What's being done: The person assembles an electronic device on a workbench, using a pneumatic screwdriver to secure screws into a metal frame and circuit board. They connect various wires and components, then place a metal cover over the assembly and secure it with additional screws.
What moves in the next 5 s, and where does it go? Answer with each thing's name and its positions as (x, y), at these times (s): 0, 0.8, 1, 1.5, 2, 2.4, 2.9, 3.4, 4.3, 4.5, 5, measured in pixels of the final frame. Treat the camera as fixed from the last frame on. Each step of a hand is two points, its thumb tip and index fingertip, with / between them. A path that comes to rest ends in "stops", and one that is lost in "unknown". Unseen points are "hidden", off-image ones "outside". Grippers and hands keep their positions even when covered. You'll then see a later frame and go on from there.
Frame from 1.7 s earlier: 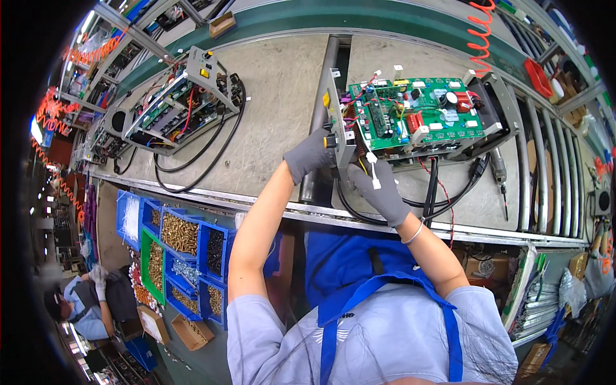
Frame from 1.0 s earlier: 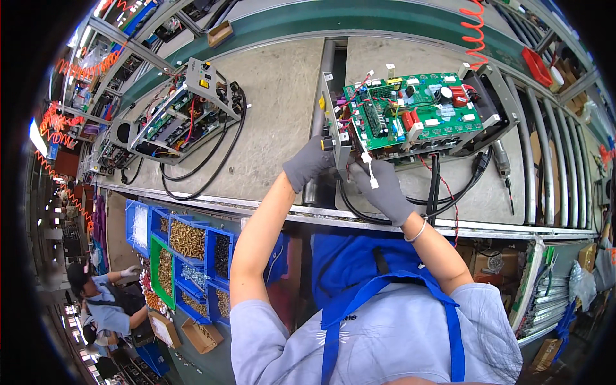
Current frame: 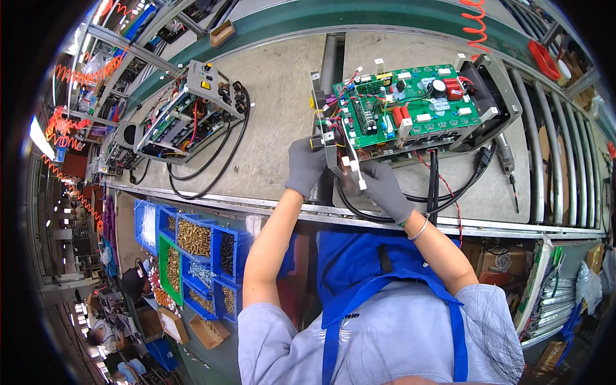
open welder chassis with green circuit board: (414, 111) (413, 105) (414, 107) (414, 107) (406, 110) (420, 108) (423, 105) (418, 107) (377, 111) stops
twisted red and black wire: (450, 193) (450, 193) (450, 193) (450, 193) (450, 193) (450, 193) (450, 193) (450, 193) (450, 193) (450, 193) (401, 200)
left hand: (331, 147)/(331, 143) (338, 153)/(337, 147) (337, 167)/(319, 153) (351, 166)/(328, 140) (356, 161)/(301, 133) (360, 103)/(335, 59) (358, 72)/(339, 52) (358, 56)/(341, 41) (265, 96)/(276, 85) (269, 171)/(263, 157) (386, 161)/(392, 161)
right hand: (354, 171)/(352, 175) (370, 170)/(372, 172) (391, 178)/(393, 180) (355, 162)/(349, 158) (366, 162)/(365, 154) (372, 74)/(366, 62) (507, 89)/(501, 70) (500, 97)/(494, 76) (479, 82)/(463, 61) (495, 145)/(494, 119) (406, 206)/(419, 176)

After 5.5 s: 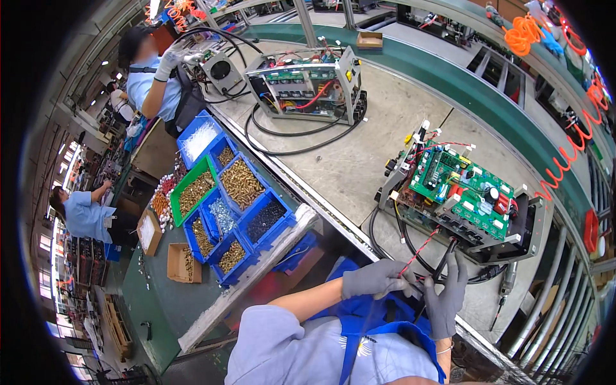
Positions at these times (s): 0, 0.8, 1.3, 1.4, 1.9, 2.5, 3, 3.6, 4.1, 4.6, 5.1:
twisted red and black wire: (416, 256) (425, 279) (414, 279) (418, 274) (419, 274) (423, 275) (450, 259) (488, 264) (491, 264) stops
left hand: (411, 282)/(413, 283) (393, 278)/(392, 276) (408, 281)/(414, 273) (407, 274)/(414, 264) (413, 275)/(420, 264) (416, 274)/(421, 267) (427, 253)/(426, 263) (420, 266)/(421, 275) (411, 264)/(414, 270) (410, 266)/(413, 272) (405, 265)/(406, 272)
right hand: (432, 279)/(449, 256) (443, 282)/(451, 265) (423, 284)/(427, 273) (430, 281)/(432, 273) (425, 282)/(427, 274) (427, 280)/(430, 271) (436, 272)/(441, 261) (519, 223)/(521, 225) (519, 222)/(521, 223) (516, 220)/(520, 224) (504, 229)/(504, 227)

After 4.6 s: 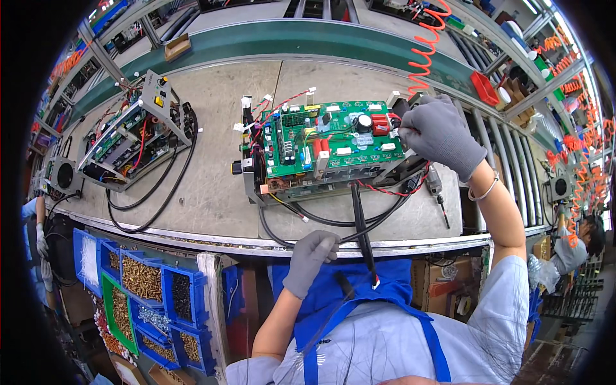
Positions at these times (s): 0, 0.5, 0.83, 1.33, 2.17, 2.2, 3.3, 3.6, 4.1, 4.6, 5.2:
twisted red and black wire: (406, 193) (401, 193) (408, 195) (405, 198) (397, 149) (397, 153) (412, 176) stops
black-sleeved wire harness with white plug: (363, 231) (363, 231) (363, 231) (363, 231) (363, 231) (363, 231) (358, 230) (363, 230) (374, 225) (421, 209) (343, 220)
black power cord with plug: (345, 240) (345, 240) (345, 240) (345, 240) (345, 240) (345, 240) (352, 250) (348, 270) (341, 272) (346, 248) (348, 253)
left hand: (330, 239)/(337, 239) (325, 240)/(331, 244) (320, 229)/(323, 234) (323, 249)/(329, 250) (313, 136)/(312, 114) (309, 133)/(311, 113) (347, 245)/(340, 238) (338, 258)/(333, 253) (326, 274)/(325, 256) (339, 253)/(338, 243) (361, 276)/(345, 242)
right hand: (406, 131)/(412, 131) (398, 146)/(396, 144) (389, 143)/(392, 136) (404, 138)/(403, 137) (390, 173)/(384, 162) (388, 181)/(383, 168) (362, 227)/(366, 219) (352, 223)/(359, 213) (388, 191)/(361, 184) (421, 201)/(397, 176) (351, 231)/(334, 196)

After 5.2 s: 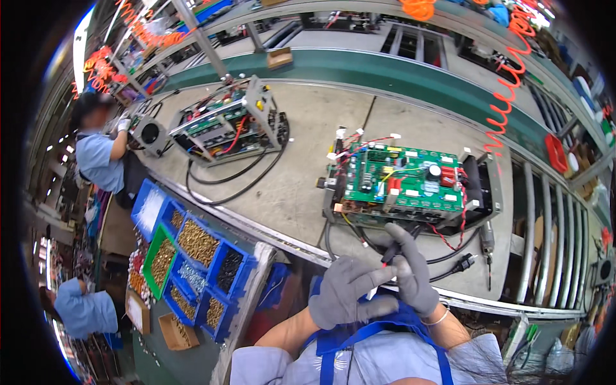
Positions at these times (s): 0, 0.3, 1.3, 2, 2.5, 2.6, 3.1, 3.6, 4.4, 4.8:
black-sleeved wire harness with white plug: (395, 250) (404, 253) (428, 261) (394, 235) (381, 234) (394, 222) (402, 217) (404, 213) (399, 208) (398, 201)
yellow ground wire: (385, 173) (385, 173) hidden (372, 207) (366, 211) (365, 212) (371, 211) (355, 217) stops
left hand: (392, 301)/(389, 268) (400, 287)/(401, 268) (420, 202)/(417, 166) (374, 228)/(377, 224) (370, 230)/(381, 227) (358, 235)/(365, 228) (363, 237)/(364, 230) (394, 274)/(389, 255) (411, 214)/(412, 226) (406, 211)/(404, 211)
right hand: (398, 260)/(394, 229) (409, 278)/(424, 241) (446, 271)/(433, 260) (387, 212)/(384, 196) (390, 212)/(401, 213) (393, 188)/(408, 195) (395, 186)/(417, 189) (390, 183)/(410, 186) (388, 181)/(411, 193) (382, 184)/(407, 195)

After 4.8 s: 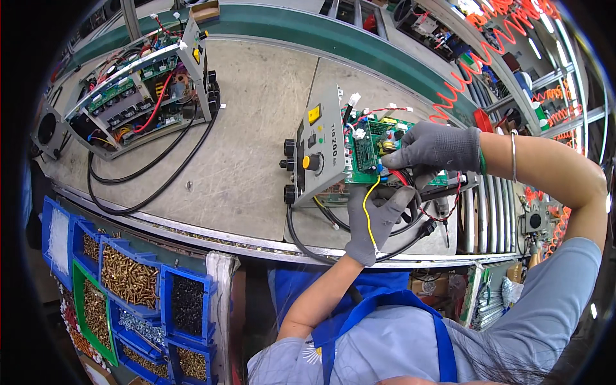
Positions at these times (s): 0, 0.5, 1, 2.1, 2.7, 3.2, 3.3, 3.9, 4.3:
black-sleeved wire harness with white plug: (409, 181) (407, 185) (406, 185) (397, 188) stops
left hand: (410, 189)/(399, 188) (407, 178)/(400, 171) (402, 179)/(395, 174) (291, 249)/(271, 235) (351, 177)/(348, 115) (337, 112)/(332, 106) (342, 104)/(336, 95) (341, 98)/(330, 95) (337, 86)/(330, 84)
right hand: (382, 161)/(404, 172) (377, 166)/(401, 171) (386, 164)/(403, 173) (453, 219)/(469, 205) (455, 205)/(465, 195) (454, 176)/(466, 162) (456, 159)/(465, 147) (462, 148)/(462, 135) (443, 157)/(428, 151)

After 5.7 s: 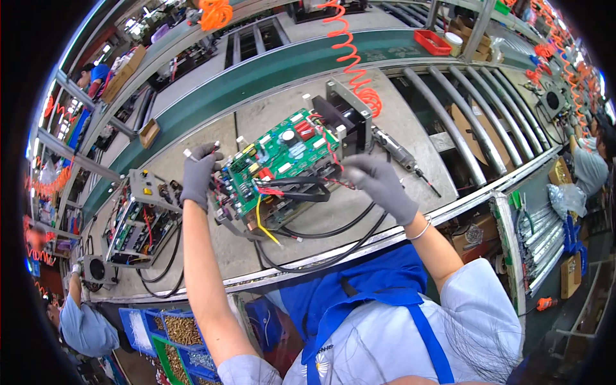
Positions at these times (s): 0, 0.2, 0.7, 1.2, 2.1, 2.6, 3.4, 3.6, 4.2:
long metal rail: hidden hidden hidden hidden hidden (547, 281) (520, 138) (363, 243) (325, 227)
left hand: (211, 156)/(213, 147) (208, 155)/(209, 145) (199, 154)/(200, 144) (193, 156)/(193, 147) (199, 153)/(198, 143) (200, 159)/(199, 148) (186, 184)/(193, 171) (209, 246)/(214, 237) (312, 255)/(304, 244)
right hand: (348, 168)/(343, 169) (336, 170)/(335, 163) (533, 226)/(539, 222) (532, 283)/(527, 286) (538, 275)/(535, 286) (540, 287)/(538, 289) (526, 212)/(529, 201) (432, 235)/(425, 223) (375, 199)/(361, 192)

